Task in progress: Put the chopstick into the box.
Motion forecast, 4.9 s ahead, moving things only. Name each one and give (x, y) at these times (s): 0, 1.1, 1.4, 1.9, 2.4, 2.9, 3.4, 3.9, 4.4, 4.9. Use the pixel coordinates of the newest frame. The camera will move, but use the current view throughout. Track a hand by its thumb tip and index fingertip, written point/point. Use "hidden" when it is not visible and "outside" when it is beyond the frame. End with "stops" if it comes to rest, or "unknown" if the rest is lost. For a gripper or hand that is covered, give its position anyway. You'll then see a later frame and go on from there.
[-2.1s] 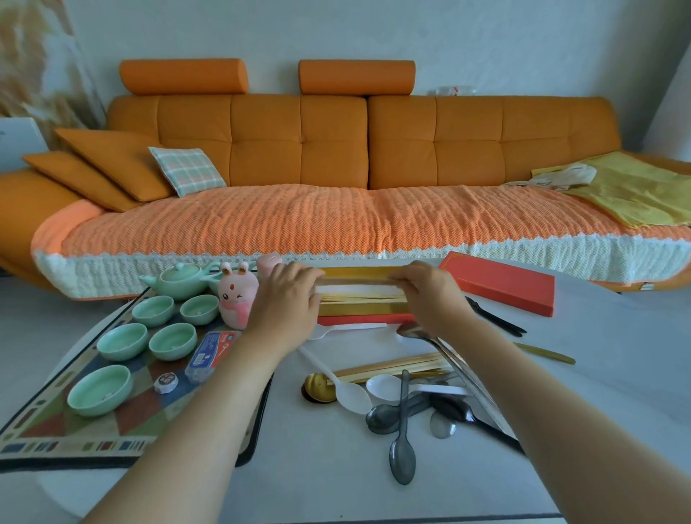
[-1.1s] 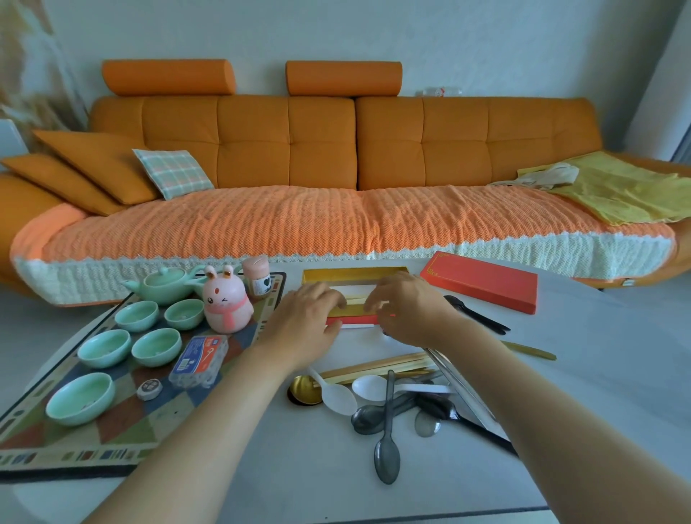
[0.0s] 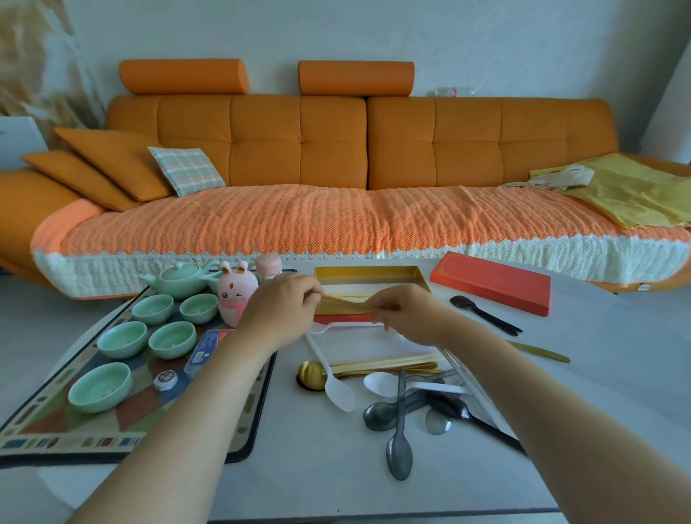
pale wooden chopsticks: (345, 307) (360, 297) (365, 295) (365, 295) hidden hidden hidden hidden hidden hidden
pale wooden chopsticks: (383, 362) (383, 362) (383, 362) (359, 351) (343, 295) (364, 295) (361, 297) (366, 294) (366, 294) hidden
pale wooden chopsticks: hidden hidden hidden hidden (374, 353) (374, 353) (374, 353) (374, 353) (356, 340) (342, 296)
left hand: (314, 289)/(322, 295) (348, 315)/(350, 285) (353, 321)/(355, 316) (351, 344)/(355, 345) (308, 287)/(313, 293) (349, 308)/(352, 289) (354, 314)/(355, 288) (350, 333)/(355, 332) (341, 337)/(352, 334) (298, 292)/(310, 298)
right hand: (377, 311)/(366, 315) (396, 305)/(376, 297) (380, 334)/(365, 339) (370, 346)/(366, 346) (386, 296)/(367, 297) (408, 300)/(382, 289) (389, 306)/(371, 299) (379, 345)/(369, 343) (371, 337)/(366, 337) (385, 301)/(373, 302)

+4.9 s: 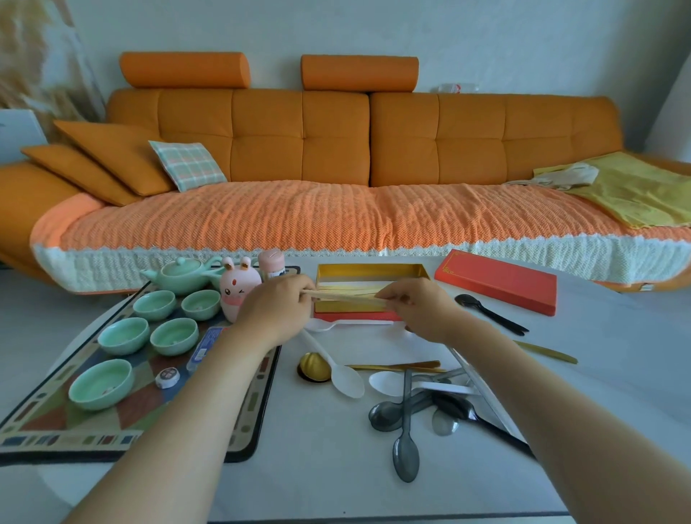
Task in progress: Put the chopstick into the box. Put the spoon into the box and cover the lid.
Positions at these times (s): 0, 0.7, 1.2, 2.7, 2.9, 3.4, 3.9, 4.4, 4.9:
pale wooden chopsticks: (348, 294) (375, 292) (372, 289) (379, 293) hidden hidden hidden hidden hidden
long stainless steel spoon: (459, 358) (459, 358) (459, 358) (390, 278) (380, 280) (370, 290) (375, 293) (392, 305) (392, 305)
left hand: (303, 289)/(315, 296) (353, 310)/(358, 286) (353, 308)/(358, 276) (362, 283)/(357, 249) (350, 295)/(345, 257) (350, 303)/(349, 281) (359, 308)/(361, 287) (381, 319)/(387, 295) (414, 338)/(424, 300)
right hand: (390, 299)/(378, 300) (420, 286)/(396, 284) (410, 296)/(389, 293) (411, 285)/(397, 277) (407, 282)/(386, 277) (404, 288)/(378, 285) (412, 305)/(385, 298) (424, 312)/(433, 314) (432, 344)/(446, 357)

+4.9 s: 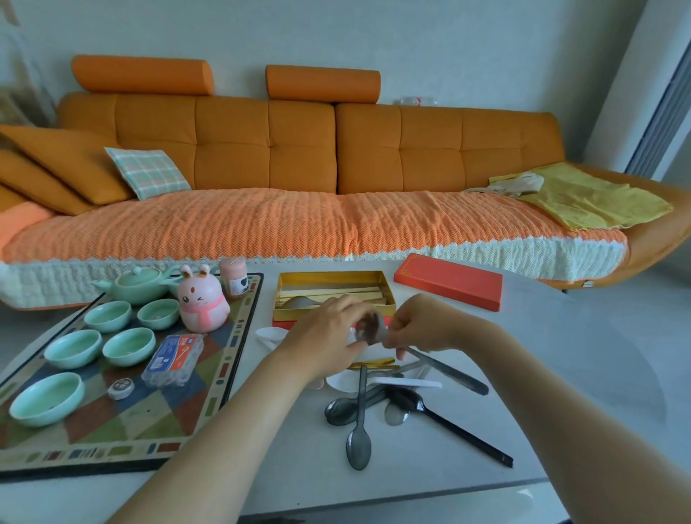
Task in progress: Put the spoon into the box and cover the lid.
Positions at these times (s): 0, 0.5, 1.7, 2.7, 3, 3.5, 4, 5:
long stainless steel spoon: (416, 353) (349, 285) (332, 303) stops
round gold spoon: (325, 366) (325, 366) (325, 366) (325, 348) (336, 334) (340, 311) (326, 278) (326, 292)
left hand: (369, 336)/(378, 300) (325, 287)/(324, 263) (310, 321)/(312, 292) (303, 356)/(309, 346) (310, 360)/(314, 336) (312, 340)/(317, 312) (285, 265)/(289, 258) (311, 297)/(311, 278)
right hand: (385, 341)/(398, 352) (364, 283)/(347, 284) (352, 310)/(332, 297) (331, 343)/(329, 345) (342, 327)/(339, 331) (350, 303)/(344, 309) (346, 277)/(332, 274) (339, 300)/(326, 296)

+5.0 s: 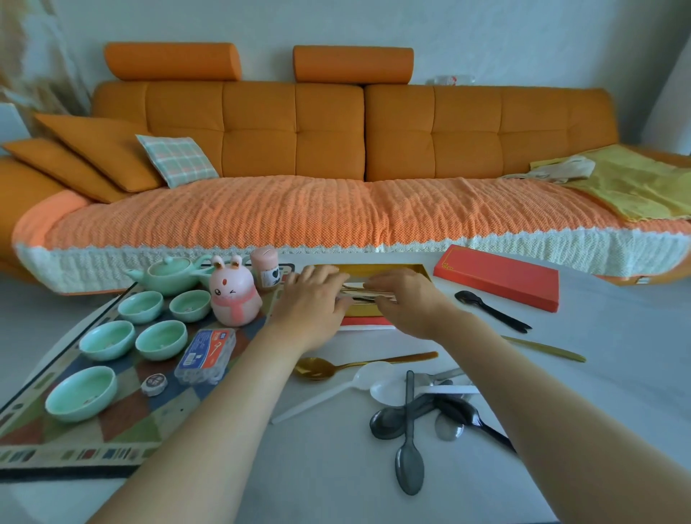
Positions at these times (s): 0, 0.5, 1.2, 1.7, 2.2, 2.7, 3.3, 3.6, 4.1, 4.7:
round gold spoon: (366, 362) (366, 362) (365, 326) (366, 282) (358, 286) (358, 290) (373, 288) (373, 288) hidden hidden
small steel utensil: (438, 377) (438, 377) (438, 377) (438, 377) (438, 377) (438, 377) (438, 377) (433, 380) (399, 331) (364, 283)
left hand: (349, 292)/(348, 271) (337, 356)/(338, 347) (328, 343)/(338, 311) (329, 269)/(328, 272) (344, 289)/(340, 270) (353, 299)/(343, 274) (408, 369)/(398, 349) (424, 414)/(418, 365) (396, 339)/(395, 311) (341, 285)/(342, 267)
right hand: (379, 297)/(364, 292) (378, 347)/(366, 350) (380, 326)/(378, 329) (387, 282)/(367, 278) (384, 276)/(365, 281) (372, 292)/(381, 311) (421, 347)/(401, 356) (428, 369)/(426, 369) (406, 330)/(406, 333) (399, 283)/(378, 285)

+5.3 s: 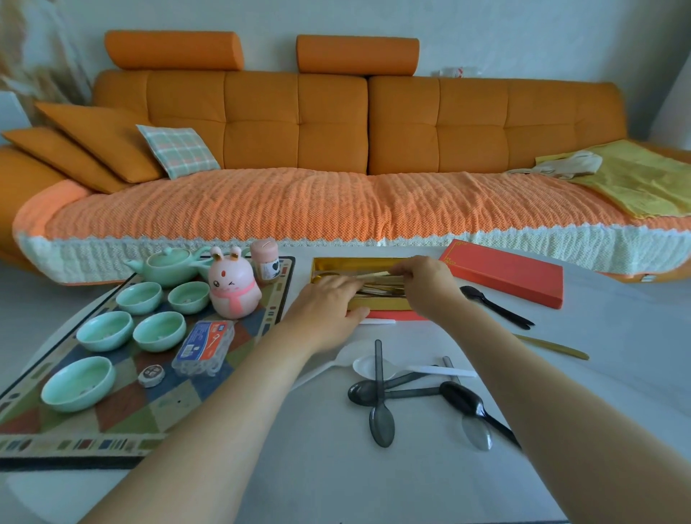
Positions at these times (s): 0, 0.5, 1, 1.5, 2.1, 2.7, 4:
long slender gold spoon: (519, 337) (519, 337) (519, 337) (463, 330) (388, 269) (362, 281) (371, 282)
white plastic spoon: (410, 368) (410, 368) (410, 368) (410, 368) (410, 368) (410, 368) (365, 349)
left hand: (367, 303)/(363, 274) (367, 302)/(367, 274) (439, 320)/(446, 313) (461, 338)/(470, 301) (338, 264)/(352, 248) (349, 283)/(344, 272) (378, 369)/(368, 335)
right hand: (420, 274)/(391, 272) (407, 280)/(387, 283) (483, 318)/(476, 312) (473, 328)/(463, 334) (417, 269)/(397, 266) (393, 275)/(375, 278) (377, 339)/(365, 347)

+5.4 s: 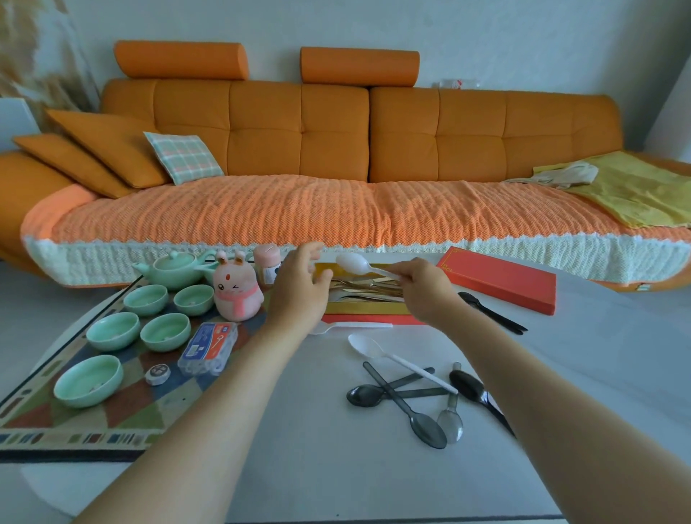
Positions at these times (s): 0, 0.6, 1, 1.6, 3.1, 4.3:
white plastic spoon: (383, 272) (372, 288) (370, 293) (376, 296) hidden hidden
translucent white plastic spork: (399, 361) (399, 361) (399, 361) (381, 338) (372, 289) (375, 291)
smoky gray plastic spoon: (403, 405) (403, 405) (403, 405) (403, 405) (403, 405) (383, 288)
left hand: (327, 268)/(323, 243) (352, 297)/(349, 275) (355, 300)/(358, 281) (363, 335)/(377, 324) (362, 303)/(365, 278) (344, 297)/(350, 303)
right hand: (411, 275)/(383, 273) (400, 282)/(373, 281) (396, 290)/(374, 286) (397, 340)/(388, 341) (400, 290)/(376, 286) (394, 299)/(385, 287)

